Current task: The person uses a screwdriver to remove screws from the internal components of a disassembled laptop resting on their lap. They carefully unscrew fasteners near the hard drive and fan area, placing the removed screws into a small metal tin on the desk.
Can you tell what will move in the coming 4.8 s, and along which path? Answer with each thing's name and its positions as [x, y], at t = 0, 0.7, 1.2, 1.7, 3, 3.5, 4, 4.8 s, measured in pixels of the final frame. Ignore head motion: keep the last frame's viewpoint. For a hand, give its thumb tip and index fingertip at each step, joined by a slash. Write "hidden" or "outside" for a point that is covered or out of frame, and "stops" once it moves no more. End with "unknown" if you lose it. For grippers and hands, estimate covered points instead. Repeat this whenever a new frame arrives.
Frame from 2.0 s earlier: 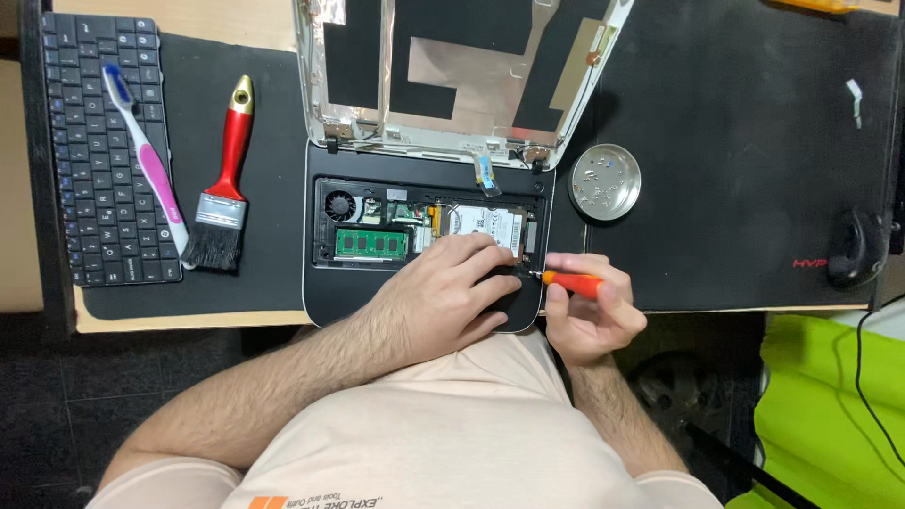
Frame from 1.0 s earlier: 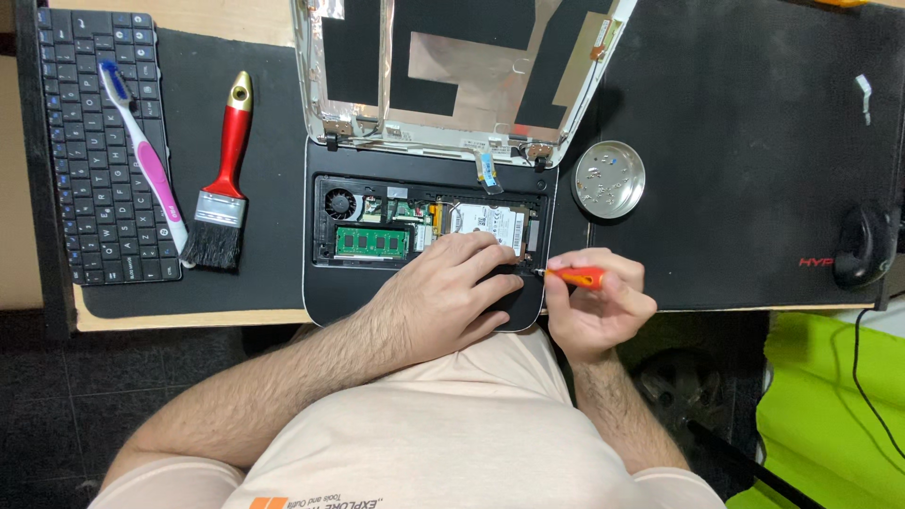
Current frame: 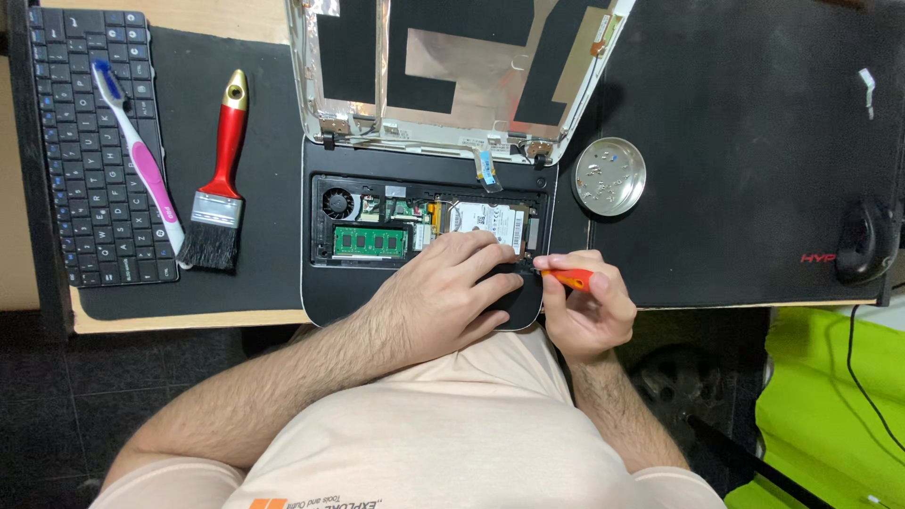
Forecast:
orange-red screwdriver: [568, 277] [622, 254] [647, 200] [648, 198] [544, 235] [540, 252] [557, 217] [550, 231]
left hand: [505, 312]/[510, 283] [505, 312]/[515, 282] [507, 311]/[517, 280] [505, 312]/[517, 281] [468, 257]/[472, 257] [472, 259]/[473, 259] [473, 261]/[475, 251] [467, 254]/[470, 259]
right hand: [545, 272]/[593, 276] [605, 251]/[675, 243] [624, 195]/[688, 193] [627, 192]/[689, 190] [535, 237]/[603, 207] [525, 258]/[604, 238] [560, 218]/[610, 187] [540, 234]/[609, 204]

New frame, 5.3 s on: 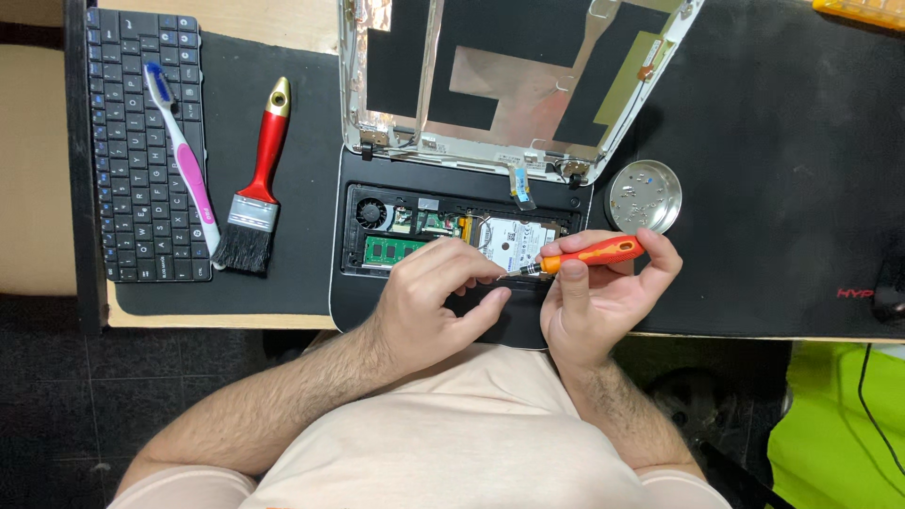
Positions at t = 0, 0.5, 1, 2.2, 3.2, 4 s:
orange-red screwdriver: [584, 256] [581, 258] [580, 262] [363, 246] [351, 250] [345, 251]
left hand: [504, 283]/[505, 277] [497, 274]/[504, 277] [499, 276]/[504, 277] [339, 289]/[325, 294] [349, 284]/[329, 285] [351, 284]/[331, 285]
right hand: [573, 260]/[648, 234] [565, 263]/[642, 238] [556, 270]/[650, 240] [354, 266]/[373, 221] [355, 262]/[349, 231] [345, 260]/[335, 238]

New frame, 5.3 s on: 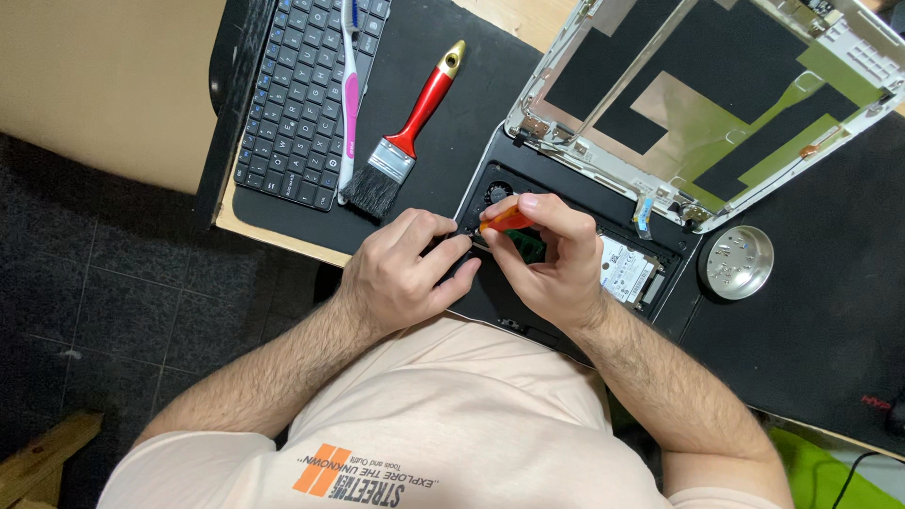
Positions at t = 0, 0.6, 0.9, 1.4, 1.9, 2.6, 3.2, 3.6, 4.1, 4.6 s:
orange-red screwdriver: [505, 221] [499, 224] [494, 229] [492, 224] [483, 235] [481, 234] [476, 230] [473, 239] [487, 240] [492, 242]
left hand: [478, 255]/[468, 242] [476, 258]/[464, 246] [474, 255]/[464, 246] [470, 252]/[457, 250] [469, 252]/[456, 250] [489, 237]/[476, 230] [483, 235]/[482, 229] [482, 230]/[472, 243] [492, 234]/[483, 233] [494, 244]/[488, 232]
right hand: [487, 234]/[524, 200] [485, 237]/[517, 204] [482, 236]/[503, 212] [479, 234]/[502, 202] [479, 239]/[481, 227] [475, 251]/[476, 219] [481, 245]/[476, 227] [471, 250]/[473, 240] [477, 252]/[490, 242] [476, 254]/[492, 241]

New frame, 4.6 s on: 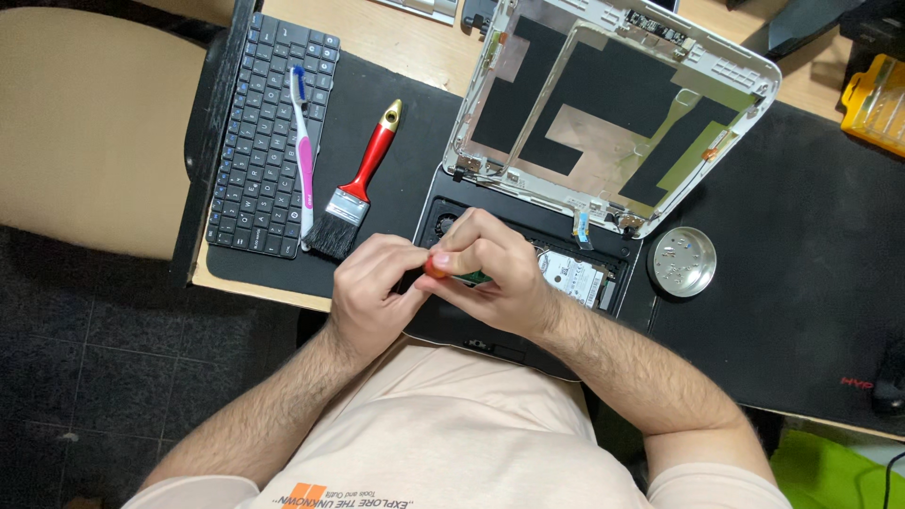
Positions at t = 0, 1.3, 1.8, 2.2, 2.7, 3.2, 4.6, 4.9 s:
orange-red screwdriver: [436, 266] [434, 259] [450, 264] [476, 254] [505, 293] [548, 313] [559, 315] [565, 318]
left hand: [439, 268]/[435, 259] [437, 258]/[426, 268] [445, 270]/[435, 239] [433, 266]/[439, 265] [472, 307]/[472, 304] [496, 325]/[493, 323] [497, 316]/[503, 322] [498, 316]/[506, 322]
right hand: [422, 279]/[431, 264] [425, 272]/[431, 256] [443, 274]/[451, 260] [472, 266]/[489, 239] [483, 304]/[512, 271] [515, 330]/[574, 298] [525, 333]/[591, 303] [531, 335]/[598, 307]

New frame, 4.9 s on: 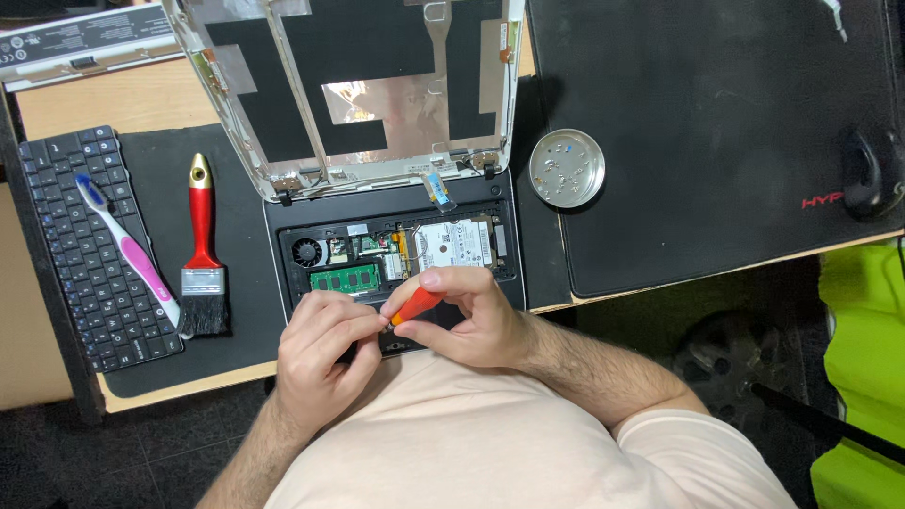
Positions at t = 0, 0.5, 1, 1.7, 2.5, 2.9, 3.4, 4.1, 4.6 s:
orange-red screwdriver: [414, 304] [680, 158] [650, 157] [647, 161] [642, 165] [642, 168] [654, 169] [656, 157] [646, 170]
left hand: [374, 322]/[382, 325] [385, 311]/[387, 304] [384, 297]/[396, 293] [381, 296]/[394, 291] [379, 296]/[394, 292] [380, 294]/[394, 293] [385, 298]/[386, 294] [384, 299]/[385, 294] [385, 300]/[394, 298]
right hand: [400, 330]/[426, 284] [647, 156]/[730, 136] [619, 159]/[696, 138] [615, 162]/[688, 138] [610, 167]/[682, 137] [608, 168]/[678, 139] [626, 174]/[689, 144] [627, 160]/[692, 127] [629, 181]/[693, 133]

